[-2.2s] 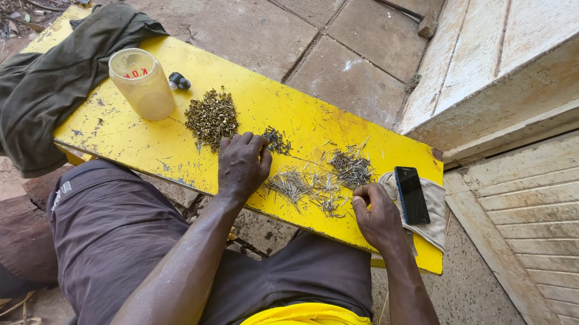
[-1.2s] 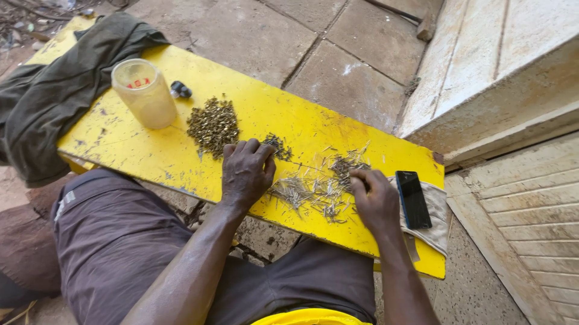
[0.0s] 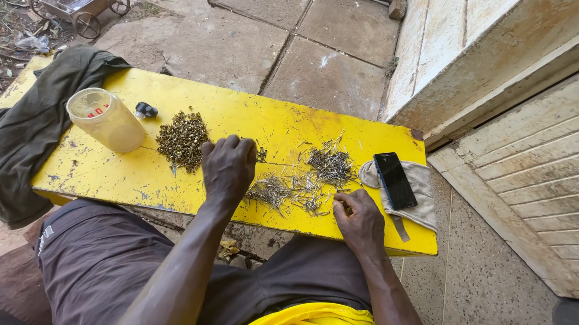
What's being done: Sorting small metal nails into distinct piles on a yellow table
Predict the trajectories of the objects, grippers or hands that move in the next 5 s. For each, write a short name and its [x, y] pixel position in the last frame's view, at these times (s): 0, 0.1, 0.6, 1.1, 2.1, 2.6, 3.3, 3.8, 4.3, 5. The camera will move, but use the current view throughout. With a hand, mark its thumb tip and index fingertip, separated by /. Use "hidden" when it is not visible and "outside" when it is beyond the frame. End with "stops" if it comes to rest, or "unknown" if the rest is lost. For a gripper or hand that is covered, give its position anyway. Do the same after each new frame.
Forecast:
left hand: [254, 147]/[251, 149] [245, 157]/[243, 158] [243, 174]/[241, 172] stops
right hand: [336, 201]/[335, 195] [336, 202]/[335, 197] [339, 196]/[340, 194] [266, 167]/[265, 165] [338, 190]/[336, 190] [358, 204]/[358, 196] [324, 197]/[326, 192] [336, 204]/[335, 201] [337, 198]/[330, 195] [340, 196]/[333, 193]

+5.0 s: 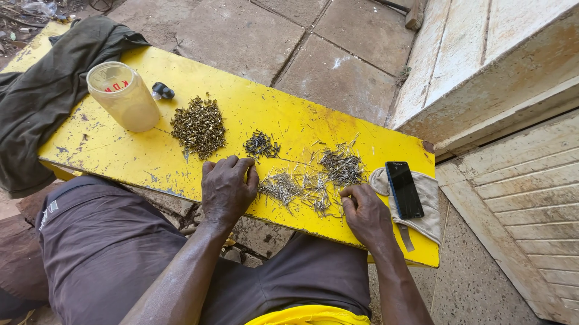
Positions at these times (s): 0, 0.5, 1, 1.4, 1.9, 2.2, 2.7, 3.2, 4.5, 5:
right hand: [348, 199]/[341, 195] [345, 200]/[342, 199] [346, 200]/[343, 193] [339, 198]/[335, 195] [338, 199]/[337, 200] [340, 192]/[339, 190] [296, 148]/[290, 145] [337, 189]/[328, 181] [358, 214]/[352, 195] [351, 216]/[345, 196]

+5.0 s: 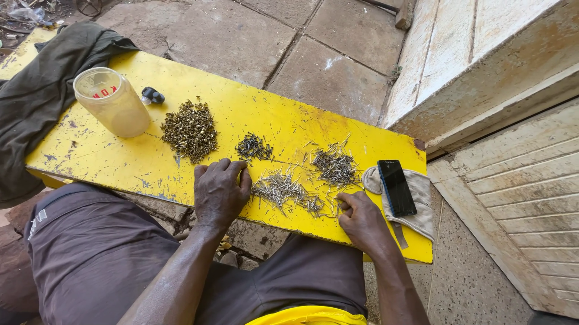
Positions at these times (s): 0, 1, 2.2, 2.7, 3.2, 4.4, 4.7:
right hand: [345, 216]/[338, 196] [340, 191]/[334, 180] [330, 191]/[329, 183] [332, 187]/[328, 183] [328, 186]/[323, 180] [322, 169]/[319, 163] [341, 174]/[336, 164]

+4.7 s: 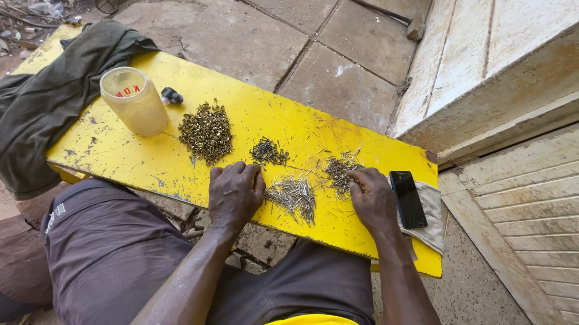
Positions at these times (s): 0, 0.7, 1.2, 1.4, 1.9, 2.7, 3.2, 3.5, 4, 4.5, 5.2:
right hand: [352, 183]/[347, 173] [346, 195]/[342, 189] [355, 195]/[353, 188] [348, 199]/[344, 192] [354, 206]/[350, 202] [354, 212]/[351, 203] [344, 209]/[335, 205] [351, 209]/[342, 202] [339, 208]/[336, 202] [342, 211]/[340, 204] [362, 206]/[359, 203]

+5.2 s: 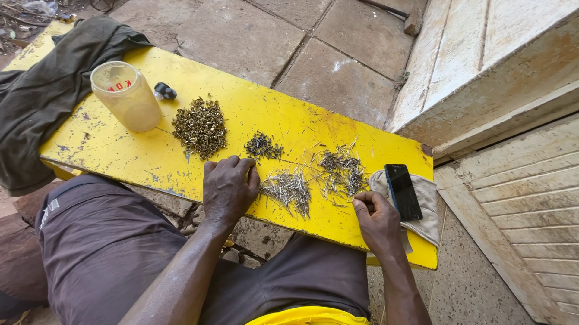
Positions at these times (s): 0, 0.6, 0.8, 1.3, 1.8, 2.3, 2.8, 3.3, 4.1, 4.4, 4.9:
right hand: [358, 200]/[356, 197] [286, 153]/[282, 148] [323, 163]/[320, 159] [335, 204]/[337, 203] [318, 186]/[318, 187] [353, 192]/[348, 186] [333, 208]/[328, 194] [328, 199]/[325, 193] [328, 202]/[323, 194] [339, 197]/[334, 190] [330, 193]/[324, 188]

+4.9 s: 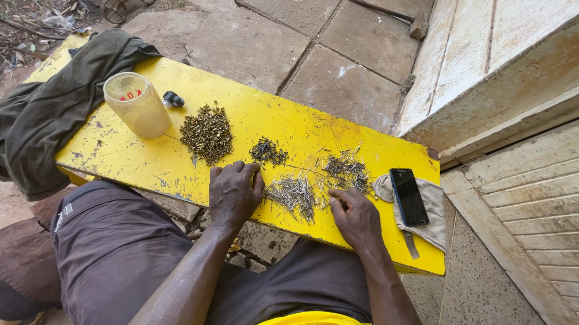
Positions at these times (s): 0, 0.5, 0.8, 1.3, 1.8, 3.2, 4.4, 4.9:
right hand: [335, 198]/[328, 193] [333, 187]/[332, 187] [329, 180]/[327, 180] [337, 170]/[334, 166] [337, 184]/[332, 179] [342, 182]/[345, 177] [358, 192]/[355, 187] [346, 188]/[340, 183]

